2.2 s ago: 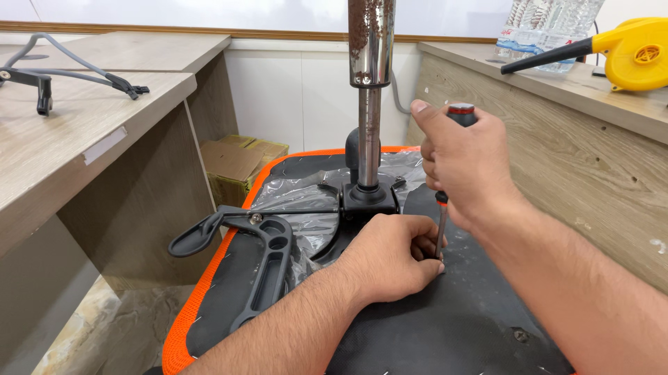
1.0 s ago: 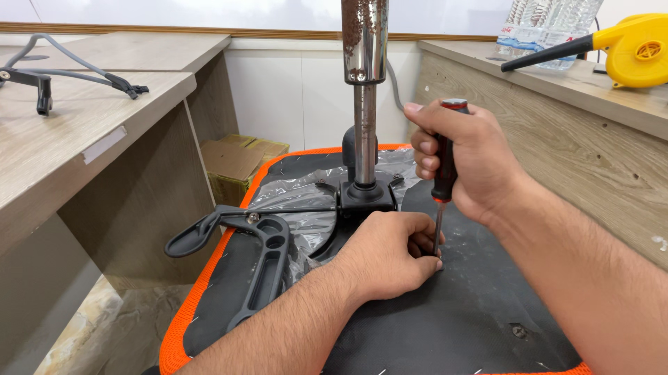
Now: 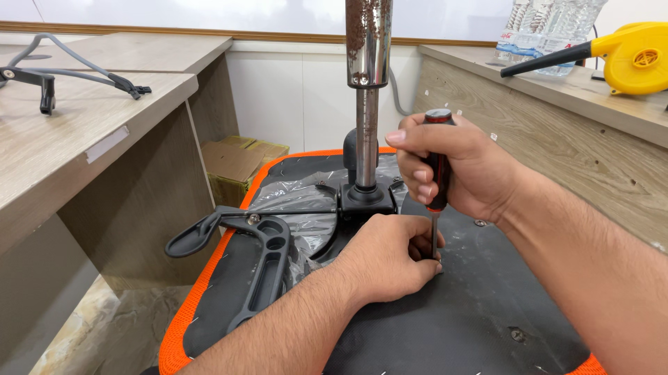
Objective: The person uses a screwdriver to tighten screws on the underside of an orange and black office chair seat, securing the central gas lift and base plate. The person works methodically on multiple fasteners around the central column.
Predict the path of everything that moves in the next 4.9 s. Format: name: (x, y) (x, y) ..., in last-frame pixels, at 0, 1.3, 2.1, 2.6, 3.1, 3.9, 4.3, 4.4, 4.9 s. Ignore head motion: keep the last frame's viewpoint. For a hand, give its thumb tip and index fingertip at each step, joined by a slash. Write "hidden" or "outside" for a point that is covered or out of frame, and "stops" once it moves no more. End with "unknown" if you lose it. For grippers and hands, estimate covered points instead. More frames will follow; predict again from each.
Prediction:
red and black screwdriver: (437, 185) (433, 185) (442, 189) (446, 190) (443, 190) (447, 190) (440, 183) (443, 180) (430, 163)
left hand: (436, 269)/(435, 254) (436, 269)/(435, 252) (435, 271)/(435, 254) (435, 271)/(435, 253) (438, 270)/(436, 253) (439, 271)/(434, 255) (439, 269)/(432, 256) (437, 266)/(430, 255) (432, 218)/(427, 210)
right hand: (397, 132)/(432, 153) (415, 88)/(404, 144) (422, 104)/(430, 131) (425, 93)/(434, 126) (404, 103)/(438, 139) (424, 99)/(449, 137) (434, 113)/(437, 123) (439, 120)/(451, 122) (471, 151)/(446, 136)

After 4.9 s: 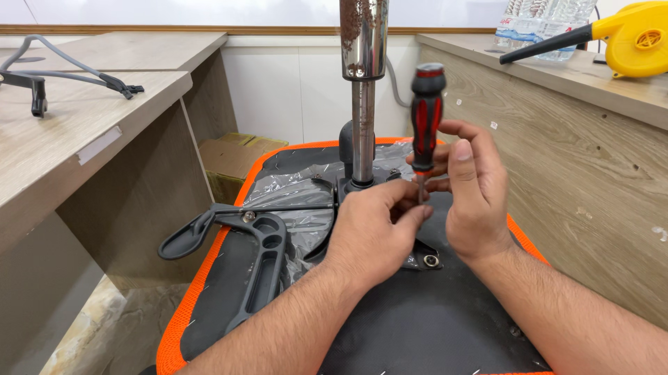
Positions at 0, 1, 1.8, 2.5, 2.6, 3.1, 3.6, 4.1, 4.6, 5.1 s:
red and black screwdriver: (424, 156) (446, 178) (446, 177) (440, 181) (440, 180) (443, 184) (437, 182) (440, 189) (454, 178) (482, 156)
left hand: (427, 211)/(422, 204) (429, 270)/(425, 251) (431, 268)/(426, 251) (438, 260)/(431, 251) (438, 260)/(432, 250) (435, 262)/(434, 250) (434, 262)/(434, 250) (435, 263)/(432, 251) (437, 263)/(433, 249) (405, 215)/(401, 208)
right hand: (463, 143)/(440, 129) (464, 142)/(428, 152) (478, 131)/(435, 171) (480, 89)/(425, 128) (475, 62)/(417, 114) (438, 89)/(438, 124) (406, 106)/(429, 132) (412, 112)/(431, 139) (439, 125)/(445, 146) (534, 108)/(506, 130)

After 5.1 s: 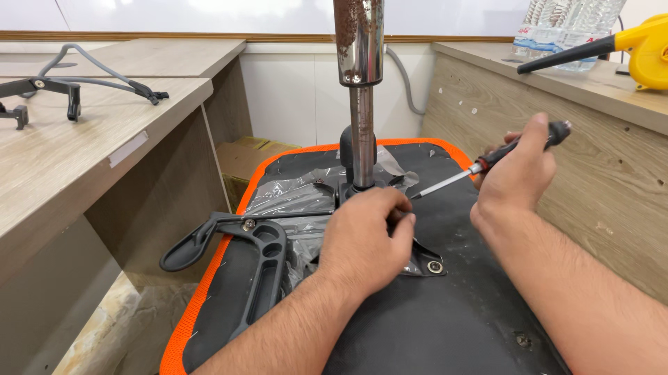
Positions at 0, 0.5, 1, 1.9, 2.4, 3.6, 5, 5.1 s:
red and black screwdriver: (491, 161) (450, 172) (456, 176) (458, 178) (462, 181) (463, 178) (460, 181) (458, 183)
left hand: (408, 222)/(404, 214) (373, 203)/(340, 165) (382, 219)/(349, 176) stops
right hand: (545, 112)/(516, 135) (469, 143)/(495, 155) (476, 146)/(497, 161) (501, 152)/(492, 165) (498, 153)/(505, 159) (490, 150)/(509, 156) (536, 166)/(493, 167) (535, 169)/(493, 168)

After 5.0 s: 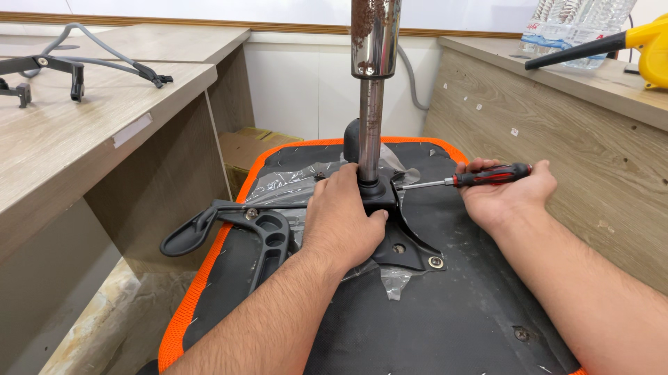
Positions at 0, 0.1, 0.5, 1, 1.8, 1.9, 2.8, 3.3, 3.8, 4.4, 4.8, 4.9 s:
red and black screwdriver: (464, 179) (462, 181) (463, 174) (462, 178) (462, 177) (462, 180) (463, 180) (463, 175) (477, 154) (403, 175) (291, 136) (266, 144)
left hand: (382, 217)/(354, 171) (382, 217)/(354, 171) (382, 216)/(352, 169) (381, 217)/(352, 170) (381, 219)/(353, 172) (382, 218)/(353, 171) (383, 218)/(353, 172) (383, 219)/(352, 171) (379, 205)/(355, 164) (396, 187)/(395, 156) (318, 129)/(293, 123) (286, 127)/(273, 131)
right hand: (543, 167)/(499, 166) (541, 170)/(499, 167) (527, 165)/(507, 154) (533, 174)/(503, 160) (538, 174)/(503, 161) (532, 177)/(506, 162) (542, 166)/(502, 160) (523, 144)/(499, 155) (539, 118)/(527, 134) (385, 190)/(410, 149) (444, 145)/(450, 136) (452, 143)/(453, 142)

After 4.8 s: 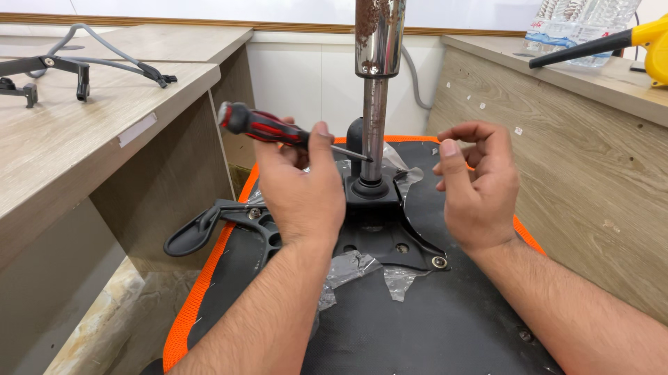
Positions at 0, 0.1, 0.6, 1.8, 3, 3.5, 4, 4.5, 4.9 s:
red and black screwdriver: (293, 136) (269, 144) (265, 169) (282, 184) (264, 185) (265, 187) (267, 187) (268, 188) (277, 117)
left hand: (320, 130)/(295, 124) (288, 127)/(275, 131) (278, 160)/(269, 157) (211, 171)/(237, 165) (193, 173)/(220, 169) (193, 174)/(219, 170) (195, 176)/(219, 172) (194, 175)/(223, 172) (255, 89)/(271, 100)
right hand: (447, 146)/(453, 136) (456, 144)/(456, 143) (451, 154)/(449, 157) (442, 161)/(440, 161) (430, 174)/(427, 178) (428, 176)/(425, 179) (414, 186)/(414, 189) (409, 192)/(408, 193) (411, 186)/(408, 193)

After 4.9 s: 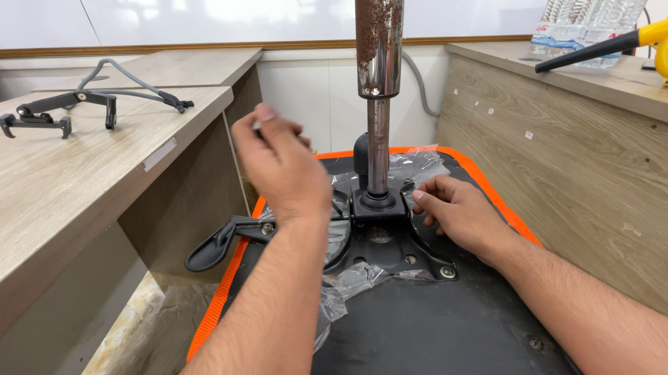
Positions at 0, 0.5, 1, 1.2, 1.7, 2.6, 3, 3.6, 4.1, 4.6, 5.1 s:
red and black screwdriver: (287, 135) (437, 201) (444, 186) (451, 177) (459, 169) (470, 168) (465, 173) (439, 180) (451, 181) (490, 181) (478, 197)
left hand: (266, 111)/(280, 120) (526, 208)/(504, 191) (497, 200)/(486, 159) (460, 188)/(442, 158) (412, 196)/(413, 188) (393, 207)/(399, 190) (407, 222)/(409, 195) (419, 209)/(413, 206) (412, 212)/(415, 202) (405, 223)/(407, 201) (401, 223)/(406, 200)
right hand: (418, 194)/(415, 202) (410, 212)/(407, 203) (414, 214)/(412, 197) (430, 186)/(423, 184) (447, 164)/(434, 168) (482, 147)/(477, 138) (468, 155)/(465, 143) (417, 177)/(434, 153) (458, 169)/(461, 148) (540, 144)/(517, 159) (502, 177)/(525, 179)

